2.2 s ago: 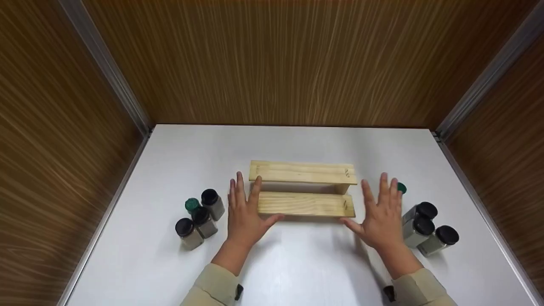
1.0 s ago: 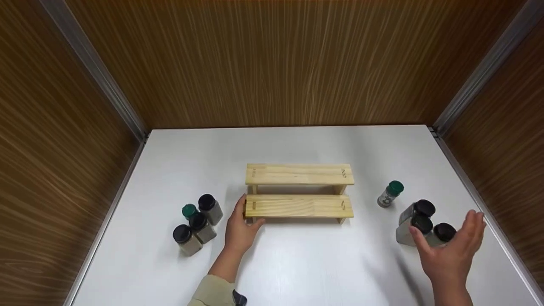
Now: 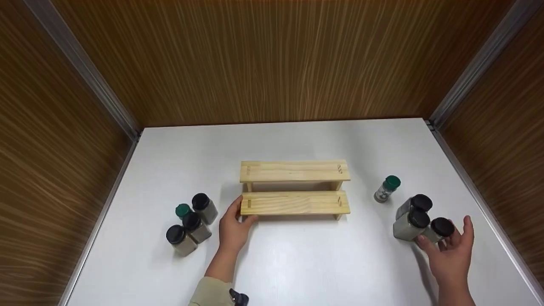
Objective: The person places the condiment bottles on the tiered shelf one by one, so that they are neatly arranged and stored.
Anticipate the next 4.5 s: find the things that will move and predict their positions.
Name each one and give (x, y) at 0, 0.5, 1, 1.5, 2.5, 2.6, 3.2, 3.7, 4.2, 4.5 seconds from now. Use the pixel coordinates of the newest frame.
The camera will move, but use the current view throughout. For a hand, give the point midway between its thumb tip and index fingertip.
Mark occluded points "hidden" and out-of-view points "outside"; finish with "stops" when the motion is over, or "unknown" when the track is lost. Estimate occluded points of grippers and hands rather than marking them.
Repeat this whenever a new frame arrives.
black-capped jar of pale green spice: (435, 231) (435, 231) (435, 233) (433, 236) (432, 240) (432, 239) (419, 221) (400, 204) (383, 191) (377, 184)
right hand: (448, 226) (445, 225) (442, 226) (440, 230) (442, 232) (442, 231) (429, 212) (412, 195) (394, 181) (387, 174)

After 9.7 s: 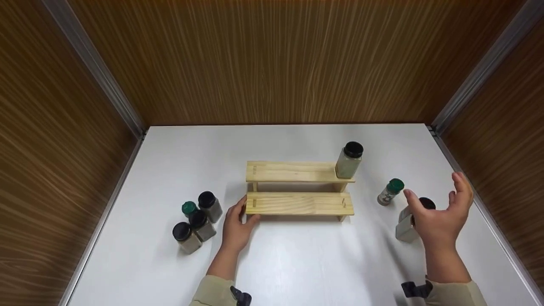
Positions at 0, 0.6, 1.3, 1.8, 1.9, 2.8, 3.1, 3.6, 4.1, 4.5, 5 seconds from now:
black-capped jar of grey-beige spice: (406, 230) (406, 230) (406, 230) (406, 230) (406, 230) (413, 229) (412, 232) (405, 232) (396, 227) (389, 219) (373, 211)
right hand: (434, 180) (444, 201) (431, 217) (425, 220) (424, 221) (420, 223) (418, 225) (409, 225) (403, 220) (395, 214) (379, 204)

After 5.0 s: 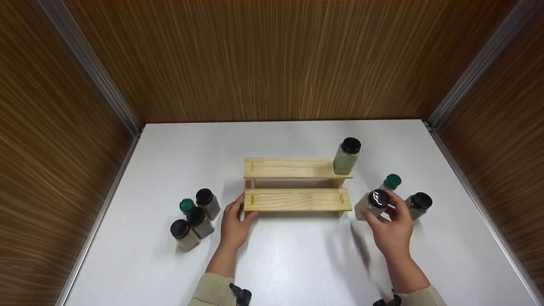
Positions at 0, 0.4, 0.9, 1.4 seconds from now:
black-capped jar of grey-beige spice: (371, 205) (358, 196) (346, 182) (329, 167)
right hand: (377, 199) (363, 190) (351, 177) (333, 161)

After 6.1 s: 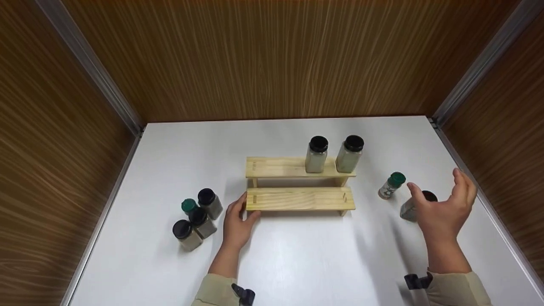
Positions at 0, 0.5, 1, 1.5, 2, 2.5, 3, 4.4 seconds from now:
black-capped jar of dark herbs: (414, 207) (414, 207) (414, 207) (419, 206) (418, 206) (416, 208) (414, 211) (398, 210)
right hand: (436, 174) (437, 190) (431, 198) (426, 199) (425, 199) (422, 202) (421, 203) (405, 205)

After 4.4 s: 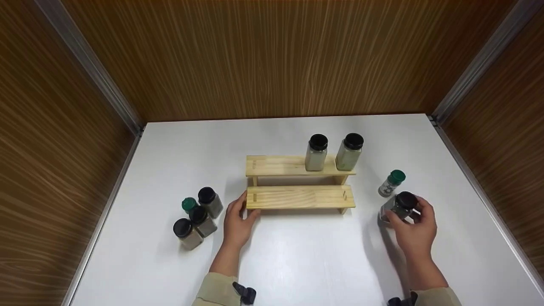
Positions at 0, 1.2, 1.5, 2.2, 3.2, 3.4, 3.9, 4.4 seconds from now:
black-capped jar of dark herbs: (398, 207) (382, 204) (376, 201) (361, 194) (336, 188) (332, 188) (332, 182) (320, 170)
right hand: (405, 202) (388, 198) (381, 196) (365, 190) (340, 185) (337, 183) (337, 177) (325, 167)

